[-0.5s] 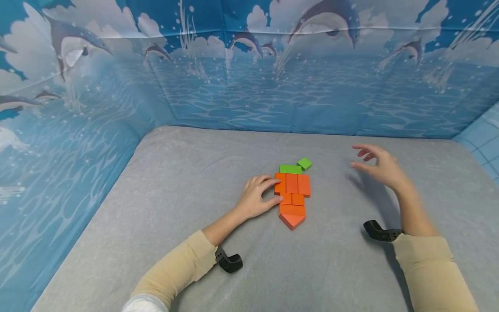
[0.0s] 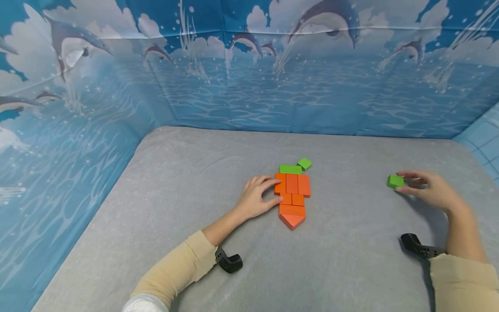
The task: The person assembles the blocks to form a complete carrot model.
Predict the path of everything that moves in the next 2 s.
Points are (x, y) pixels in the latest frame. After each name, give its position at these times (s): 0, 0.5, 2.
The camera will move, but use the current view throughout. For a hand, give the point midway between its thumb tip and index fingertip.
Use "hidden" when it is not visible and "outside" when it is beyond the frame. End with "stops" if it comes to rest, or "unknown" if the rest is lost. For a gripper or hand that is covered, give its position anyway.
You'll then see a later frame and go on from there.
small green cube block: (395, 181) (385, 174) (278, 160)
right hand: (403, 181) (392, 173) (288, 158)

